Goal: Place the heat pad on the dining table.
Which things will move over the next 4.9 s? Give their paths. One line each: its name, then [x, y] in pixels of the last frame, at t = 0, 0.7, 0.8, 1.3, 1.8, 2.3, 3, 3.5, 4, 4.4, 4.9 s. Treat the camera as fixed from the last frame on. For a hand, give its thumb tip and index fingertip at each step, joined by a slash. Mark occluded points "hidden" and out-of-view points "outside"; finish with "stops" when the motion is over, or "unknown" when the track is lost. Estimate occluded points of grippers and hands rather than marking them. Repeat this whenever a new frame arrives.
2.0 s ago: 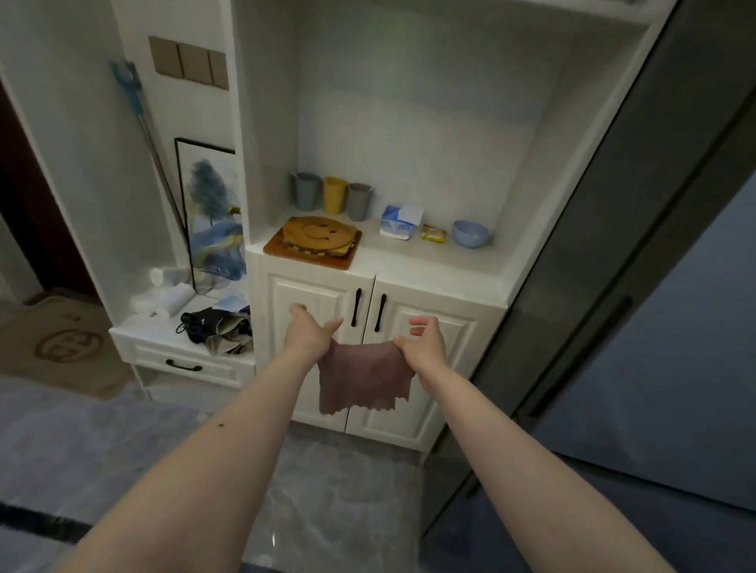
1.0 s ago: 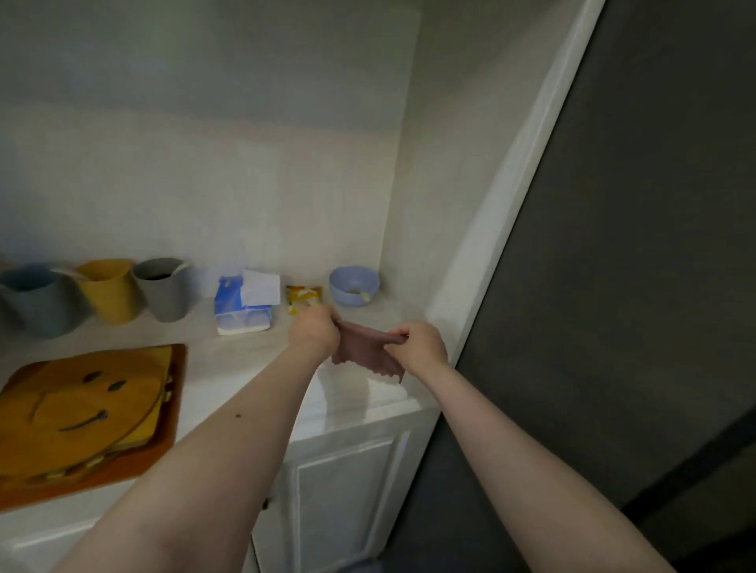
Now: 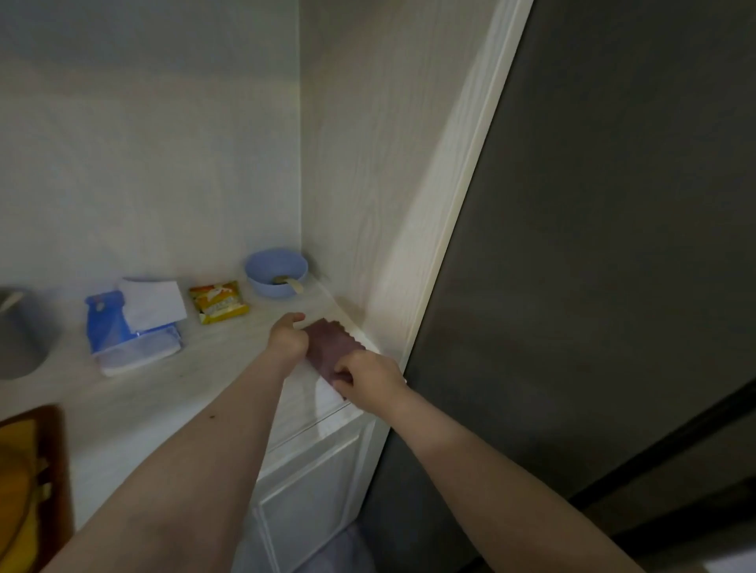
stack of wooden heat pads: [28, 490] [28, 490] [28, 490] outside outside outside outside outside hidden hidden hidden
round smiley-face heat pad: [9, 496] [9, 496] [9, 496] outside outside outside outside outside hidden hidden hidden
left hand: [305, 335]/[302, 319] [119, 441]/[139, 412] [46, 473]/[60, 441] outside outside outside outside outside unknown
right hand: [334, 374]/[336, 372] [218, 441]/[207, 415] [173, 470]/[160, 440] outside/[23, 477] outside/[47, 448] outside/[40, 460] [31, 541]/[56, 499] outside unknown

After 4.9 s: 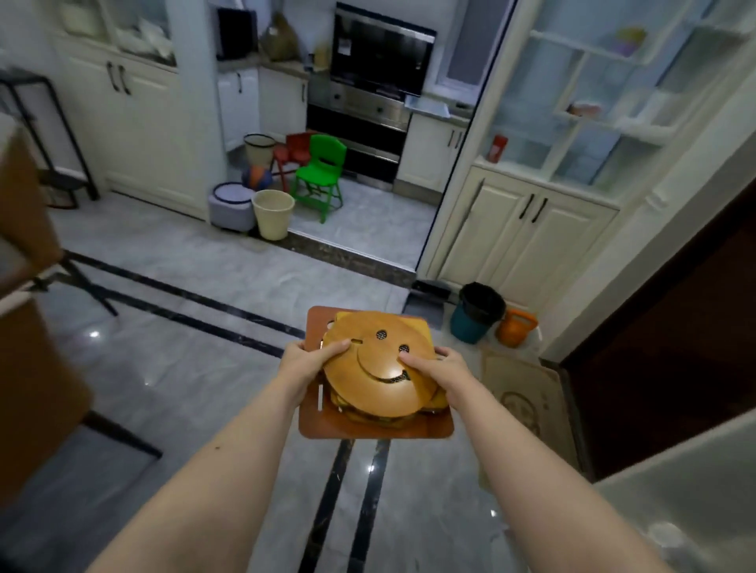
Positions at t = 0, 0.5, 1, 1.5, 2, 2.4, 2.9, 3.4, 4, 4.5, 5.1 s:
stack of wooden heat pads: [374, 385] [268, 280] [198, 209] [120, 169] outside outside outside outside outside outside outside
round smiley-face heat pad: [380, 362] [268, 265] [198, 200] [112, 168] outside outside outside outside outside outside outside
left hand: [353, 340]/[318, 343] [232, 242]/[209, 263] [128, 175]/[147, 195] [40, 160]/[52, 169] outside outside outside outside outside outside outside
right hand: [398, 350]/[428, 344] [278, 245]/[308, 244] [204, 177]/[228, 183] [113, 134]/[131, 145] outside outside outside outside outside outside outside

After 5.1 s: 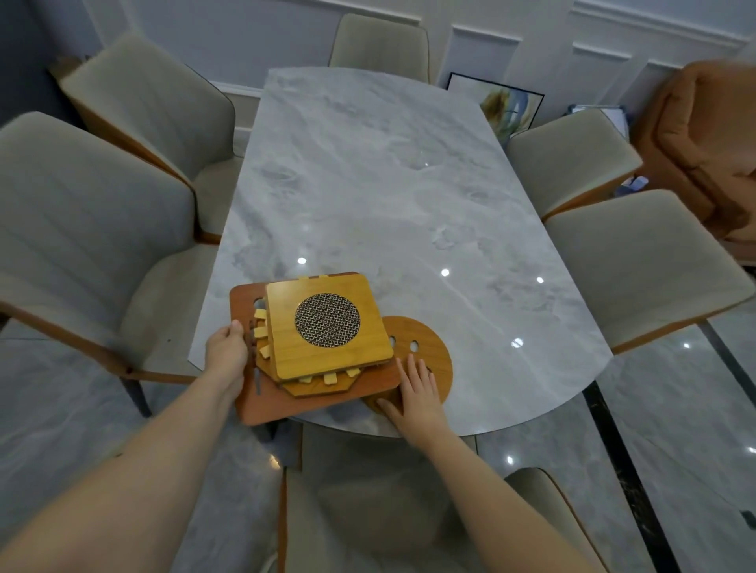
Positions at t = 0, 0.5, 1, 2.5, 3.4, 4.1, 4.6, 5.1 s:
stack of wooden heat pads: [314, 350] [308, 345] [306, 345] [654, 445] [651, 291] [637, 235] [600, 235] [571, 295]
square yellow heat pad with mesh center: [327, 323] [320, 317] [319, 317] [690, 424] [682, 271] [645, 210] [607, 207] [553, 221]
square bamboo heat pad with petal cutouts: hidden hidden hidden hidden [614, 277] [612, 238] [576, 251] [560, 283]
left hand: [234, 320]/[253, 332] [226, 319]/[244, 329] [225, 317]/[243, 329] [565, 391]/[563, 394] [595, 259]/[587, 267] [608, 239]/[596, 246] [576, 262]/[573, 261] [585, 337]/[592, 326]
right hand: [380, 393]/[400, 352] [383, 385]/[399, 344] [387, 387]/[400, 342] [738, 444]/[741, 452] [713, 279]/[696, 288] [666, 200]/[650, 210] [611, 195]/[616, 199] [557, 206]/[556, 210]

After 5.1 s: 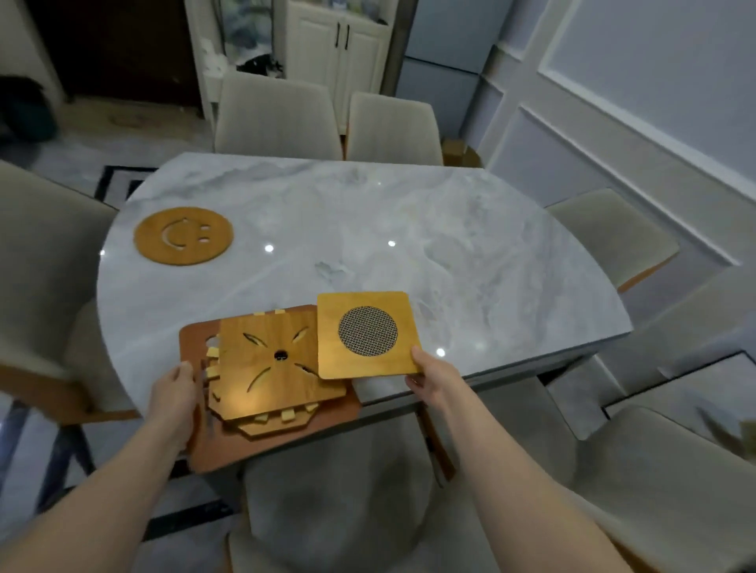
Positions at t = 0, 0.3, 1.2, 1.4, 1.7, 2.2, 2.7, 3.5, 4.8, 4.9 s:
stack of wooden heat pads: [269, 380] [227, 409] [242, 396] [244, 394] [253, 387] [339, 375] [496, 396] [549, 390] [493, 369] [490, 367]
square yellow heat pad with mesh center: [367, 333] [350, 332] [334, 335] stops
square bamboo heat pad with petal cutouts: [280, 357] [235, 383] [248, 372] [251, 369] [259, 364] [347, 353] [511, 375] [580, 361] [517, 319] [524, 318]
sunburst slatted bamboo heat pad: hidden hidden hidden hidden hidden hidden hidden [541, 373] [494, 352] [490, 349]
left hand: [187, 365]/[204, 376] [124, 402]/[146, 409] [144, 390]/[169, 394] [147, 383]/[161, 389] [160, 376]/[180, 380] [263, 347]/[282, 356] [426, 354]/[439, 363] [493, 368]/[509, 376] [445, 357]/[459, 362] [442, 355]/[456, 360]
right hand: [410, 351]/[407, 356] [389, 344]/[385, 347] [335, 365]/[337, 334] [334, 362]/[337, 332] [336, 361]/[337, 333] [384, 357]/[401, 362] [550, 386]/[561, 393] [629, 362]/[616, 367] [548, 316]/[557, 313] [537, 323]/[539, 304]

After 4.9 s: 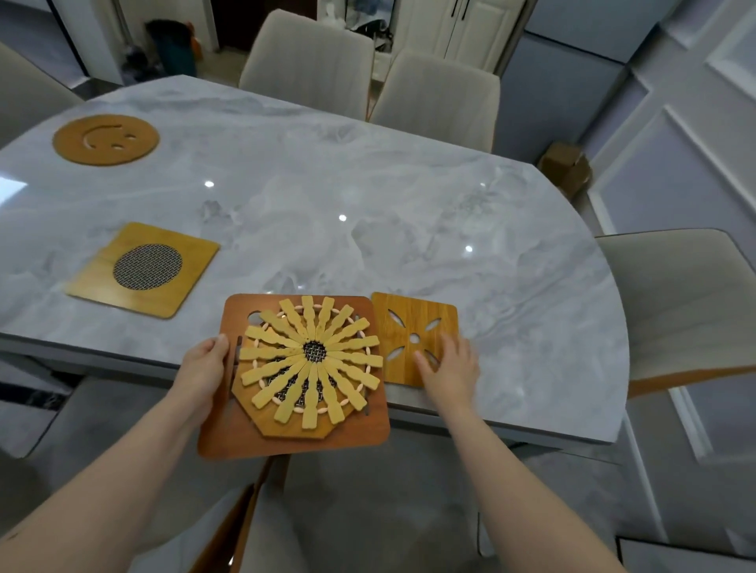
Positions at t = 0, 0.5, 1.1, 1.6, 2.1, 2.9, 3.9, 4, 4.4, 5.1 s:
stack of wooden heat pads: [298, 375] [298, 368] [299, 370] [331, 373] [477, 430] outside [650, 325] [631, 315] [581, 322] [549, 335]
sunburst slatted bamboo heat pad: [313, 353] [311, 350] [316, 351] [346, 349] [479, 396] outside [627, 292] [602, 279] [543, 265] [516, 282]
left hand: [222, 331]/[242, 345] [224, 324]/[241, 339] [225, 325]/[245, 341] [257, 324]/[274, 340] [418, 355]/[429, 368] [745, 481]/outside [596, 299]/[615, 309] [579, 300]/[597, 306] [543, 332]/[561, 332] [525, 349]/[514, 351]
right hand: [416, 348]/[443, 328] [393, 351]/[416, 323] [393, 361]/[419, 331] [427, 355]/[428, 366] [548, 450]/[569, 461] outside [729, 292]/[724, 288] [700, 275]/[697, 270] [622, 254]/[618, 252] [588, 277]/[580, 280]

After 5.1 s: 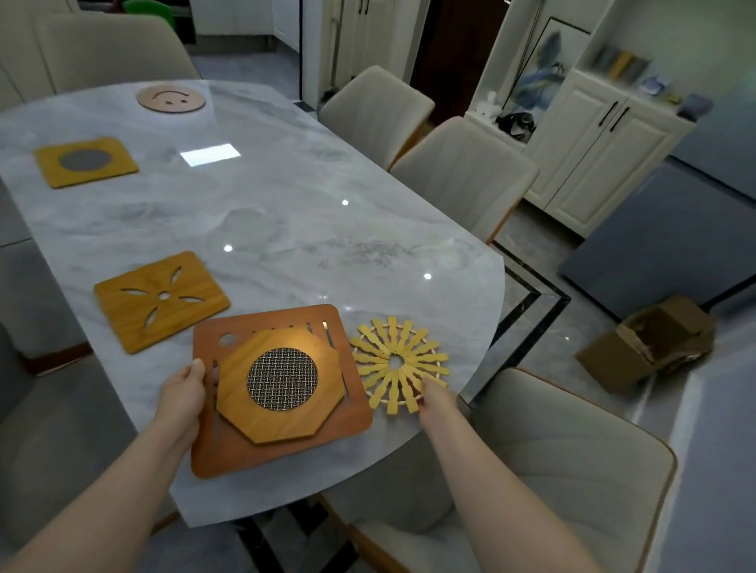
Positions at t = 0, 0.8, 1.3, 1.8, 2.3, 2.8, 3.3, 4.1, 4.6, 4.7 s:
stack of wooden heat pads: [281, 388] [299, 389] [307, 389] [385, 393] [562, 402] [670, 387] [642, 314] [603, 235] [532, 179] [519, 171]
sunburst slatted bamboo heat pad: [396, 362] [395, 360] [394, 362] [381, 358] [367, 354] [367, 354] [367, 354] hidden hidden hidden
left hand: [199, 357]/[215, 364] [220, 356]/[239, 363] [231, 354]/[249, 366] [317, 341]/[334, 353] [493, 333]/[501, 351] [595, 332]/[603, 343] [582, 280]/[591, 289] [567, 216]/[567, 224] [497, 169]/[509, 174] [486, 166]/[498, 171]
right hand: [416, 380]/[415, 382] [416, 391]/[414, 392] [417, 384]/[432, 401] [451, 388]/[457, 400] [616, 416]/[641, 418] [720, 396]/[735, 390] [666, 315]/[681, 311] [619, 231]/[622, 229] [546, 168]/[538, 172] [532, 159]/[523, 160]

